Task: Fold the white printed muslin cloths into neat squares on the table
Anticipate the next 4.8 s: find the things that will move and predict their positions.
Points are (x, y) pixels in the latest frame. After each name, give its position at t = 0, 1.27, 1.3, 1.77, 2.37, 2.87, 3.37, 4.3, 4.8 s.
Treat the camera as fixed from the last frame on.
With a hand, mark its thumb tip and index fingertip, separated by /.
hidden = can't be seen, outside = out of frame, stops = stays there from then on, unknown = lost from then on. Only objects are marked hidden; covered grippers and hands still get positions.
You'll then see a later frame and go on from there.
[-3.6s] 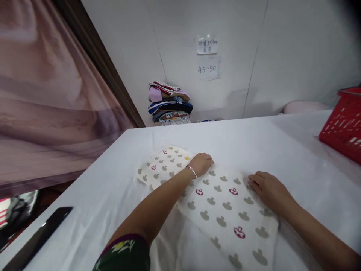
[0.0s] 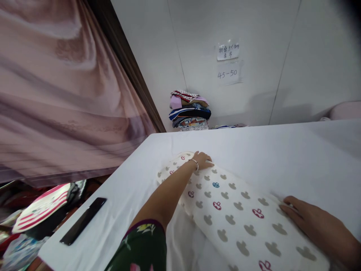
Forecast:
white printed muslin cloth: (219, 204) (220, 206) (220, 206) (222, 204) (257, 189) (258, 205) (260, 225) (248, 221) (225, 216)
left hand: (213, 165)/(212, 163) (200, 164)/(204, 161) (199, 164)/(203, 161) (188, 149)/(191, 147) (202, 201)/(208, 199) (195, 217)/(203, 210) (191, 215)/(196, 212) (177, 217)/(185, 212) (181, 209)/(185, 202)

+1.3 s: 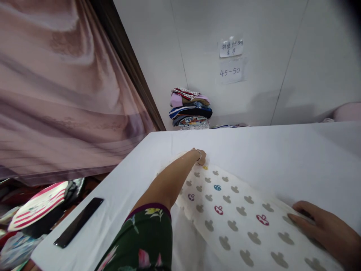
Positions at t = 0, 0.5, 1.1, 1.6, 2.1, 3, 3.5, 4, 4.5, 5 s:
white printed muslin cloth: (221, 209) (224, 208) (261, 194) (262, 211) (265, 233) (252, 228) (227, 221) (209, 221) (221, 219) (219, 220)
left hand: (200, 165)/(204, 162) (189, 149)/(192, 147) (203, 205)/(210, 202) (195, 220)/(203, 213) (191, 219)/(197, 216) (176, 221)/(185, 216) (181, 212)/(185, 205) (181, 216)/(181, 197) (182, 217)/(184, 207) (185, 216)/(185, 212)

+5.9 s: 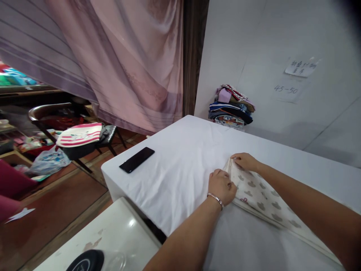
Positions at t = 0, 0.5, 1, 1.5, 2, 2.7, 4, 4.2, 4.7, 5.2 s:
white printed muslin cloth: (274, 205) (272, 206) (273, 207) (275, 207) (275, 210) (297, 207) (314, 212) stops
left hand: (232, 184)/(233, 188) (234, 186)/(234, 190) (233, 186)/(234, 190) (231, 184)/(232, 188) (225, 182)/(223, 184) (221, 181)/(224, 177) (239, 193)/(241, 191) (245, 199)/(247, 194) (234, 188)/(238, 186) (235, 189)/(239, 188)
right hand: (235, 160)/(230, 159) (235, 162)/(229, 163) (236, 164)/(230, 165) (236, 164)/(232, 165) (232, 164)/(229, 158) (241, 187)/(236, 175) outside outside outside outside

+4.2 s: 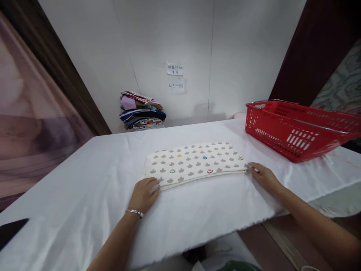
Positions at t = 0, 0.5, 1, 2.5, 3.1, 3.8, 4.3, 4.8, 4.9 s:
left hand: (157, 187)/(160, 182) (149, 186)/(155, 180) stops
right hand: (251, 171)/(247, 164) (248, 162)/(243, 160) (249, 170)/(244, 166) (249, 170)/(248, 173) (246, 173)/(245, 170) (249, 166)/(248, 163) (242, 164)/(243, 163) (244, 174)/(236, 169) (246, 174)/(237, 169)

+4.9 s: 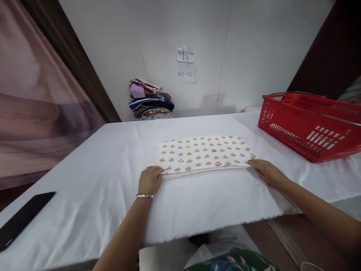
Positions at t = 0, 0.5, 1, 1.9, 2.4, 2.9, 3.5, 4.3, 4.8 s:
white printed muslin cloth: (205, 154) (205, 154) (207, 153) (206, 149) (214, 171) (207, 166) stops
left hand: (158, 174)/(164, 171) (182, 170)/(187, 168) (179, 177)/(187, 169) (158, 163)/(168, 156) (151, 147)/(160, 143) (161, 148)/(165, 146) (181, 147)/(182, 143) (185, 151)/(181, 144) (161, 150)/(157, 147)
right hand: (256, 170)/(247, 163) (232, 165)/(226, 164) (239, 171)/(230, 165) (253, 155)/(242, 150) (252, 136)/(242, 132) unknown

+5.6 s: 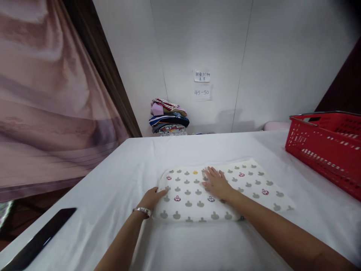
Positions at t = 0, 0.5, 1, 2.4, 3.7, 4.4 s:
white printed muslin cloth: (220, 190) (223, 190) (241, 185) (248, 185) (238, 184) (216, 183)
left hand: (168, 189)/(165, 192) (171, 182)/(172, 180) (255, 165)/(249, 164) (241, 195)/(233, 182) (216, 171)/(209, 159) (246, 205)/(240, 188)
right hand: (203, 184)/(205, 173) (204, 184)/(205, 173) (258, 165)/(241, 166) (271, 182)/(271, 181) (253, 175)/(253, 177) (243, 168)/(240, 164)

